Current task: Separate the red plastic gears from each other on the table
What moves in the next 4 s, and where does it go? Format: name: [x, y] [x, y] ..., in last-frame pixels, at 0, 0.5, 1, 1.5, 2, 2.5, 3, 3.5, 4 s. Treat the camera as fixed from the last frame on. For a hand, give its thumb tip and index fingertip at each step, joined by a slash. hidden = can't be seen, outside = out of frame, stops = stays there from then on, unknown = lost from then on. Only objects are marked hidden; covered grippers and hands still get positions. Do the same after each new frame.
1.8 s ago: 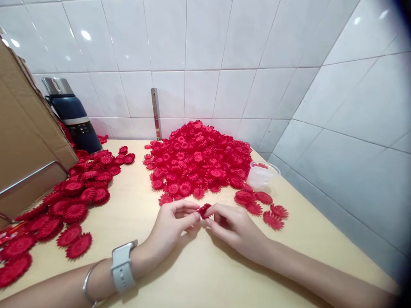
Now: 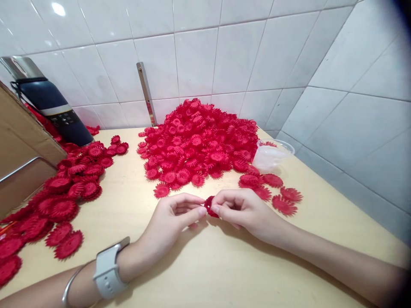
red plastic gear: [211, 206] [209, 214] [207, 207] [208, 215] [205, 207] [207, 204] [210, 209] [210, 209] [209, 214]
left hand: [209, 211]/[211, 207] [208, 220]/[209, 211] [204, 216]/[202, 204] [206, 219]/[205, 203] [207, 213]/[200, 205] [209, 213]/[208, 206] [210, 215]/[213, 211] [210, 215]/[212, 211] [208, 218]/[209, 209]
right hand: [210, 209]/[216, 219] [212, 215]/[217, 221] [217, 194]/[224, 205] [216, 210]/[220, 222] [223, 182]/[231, 185] [212, 212]/[208, 215] [208, 205]/[210, 214] [210, 209]/[210, 216] [215, 203]/[219, 208]

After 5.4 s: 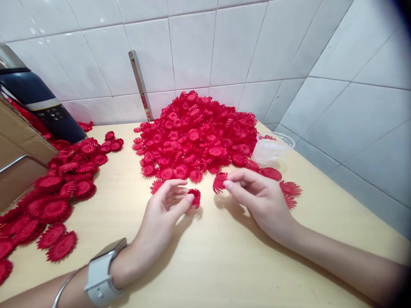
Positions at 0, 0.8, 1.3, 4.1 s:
red plastic gear: [194, 198] [207, 213] [200, 201] hidden
left hand: [196, 198]/[192, 188] [208, 212]/[213, 222] [194, 198]/[198, 210] [190, 202]/[195, 192]
right hand: [226, 182]/[227, 187] [212, 218]/[214, 225] [225, 178]/[228, 187] [87, 170]/[91, 167]

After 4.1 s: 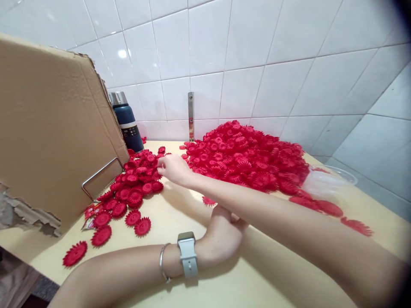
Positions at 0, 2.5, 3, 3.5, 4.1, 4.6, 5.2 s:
red plastic gear: hidden [274, 175] [316, 132] [327, 232] [279, 212] hidden hidden
left hand: [251, 210]/[255, 204] [267, 175]/[259, 168] [271, 185]/[268, 177] unknown
right hand: [160, 171]/[160, 169] [270, 167]/[264, 170] [292, 142]/[295, 148] [301, 198]/[303, 208] [282, 206]/[274, 209] outside unknown

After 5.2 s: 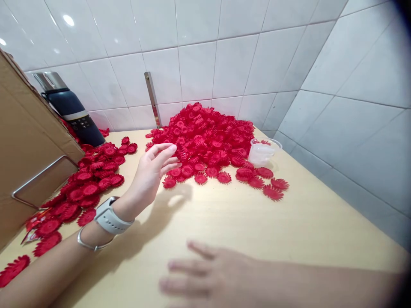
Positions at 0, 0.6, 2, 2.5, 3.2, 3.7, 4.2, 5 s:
red plastic gear: hidden hidden hidden hidden hidden [217, 175] [210, 192] [218, 197]
left hand: [175, 148]/[173, 148] [179, 146]/[177, 147] outside [237, 244]/[262, 222] [231, 213]/[251, 200] [211, 178]/[214, 174] [215, 199]/[218, 194] [216, 199]/[221, 194]

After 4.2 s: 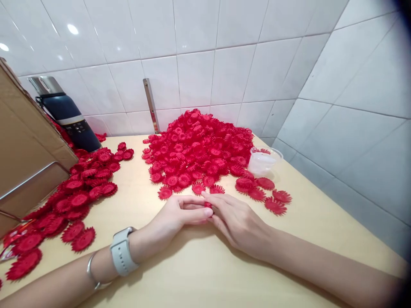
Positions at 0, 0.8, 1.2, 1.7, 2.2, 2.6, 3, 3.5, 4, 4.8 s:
red plastic gear: [208, 206] [217, 212] [222, 220] [207, 211] [209, 221] [215, 216] [211, 221] [209, 214] [207, 208] [213, 217]
left hand: [213, 215]/[216, 208] [214, 214]/[220, 209] [220, 223]/[226, 206] [214, 216]/[217, 208] [217, 224]/[219, 221] [216, 222]/[223, 219] [218, 225]/[220, 211] [216, 223]/[219, 211] [214, 218]/[215, 209] [217, 222]/[222, 212]
right hand: [214, 213]/[202, 210] [216, 216]/[201, 210] [214, 219]/[198, 198] [210, 223]/[202, 193] [207, 234]/[198, 205] [214, 219]/[203, 210] [211, 225]/[198, 205] [215, 221]/[204, 213] [210, 225]/[206, 194] [217, 218]/[205, 211]

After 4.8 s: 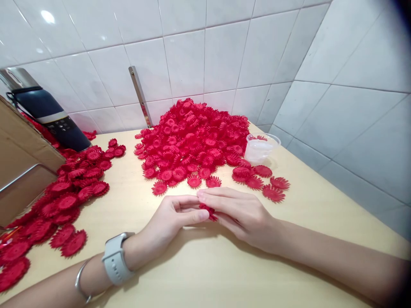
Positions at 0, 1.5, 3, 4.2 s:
red plastic gear: [208, 211] [208, 208] [204, 213] [212, 199]
left hand: [213, 216]/[218, 205] [213, 218]/[219, 203] [212, 218]/[212, 196] [196, 191]/[202, 186]
right hand: [213, 211]/[199, 205] [211, 214]/[199, 206] [211, 220]/[201, 218] [217, 205]/[203, 188]

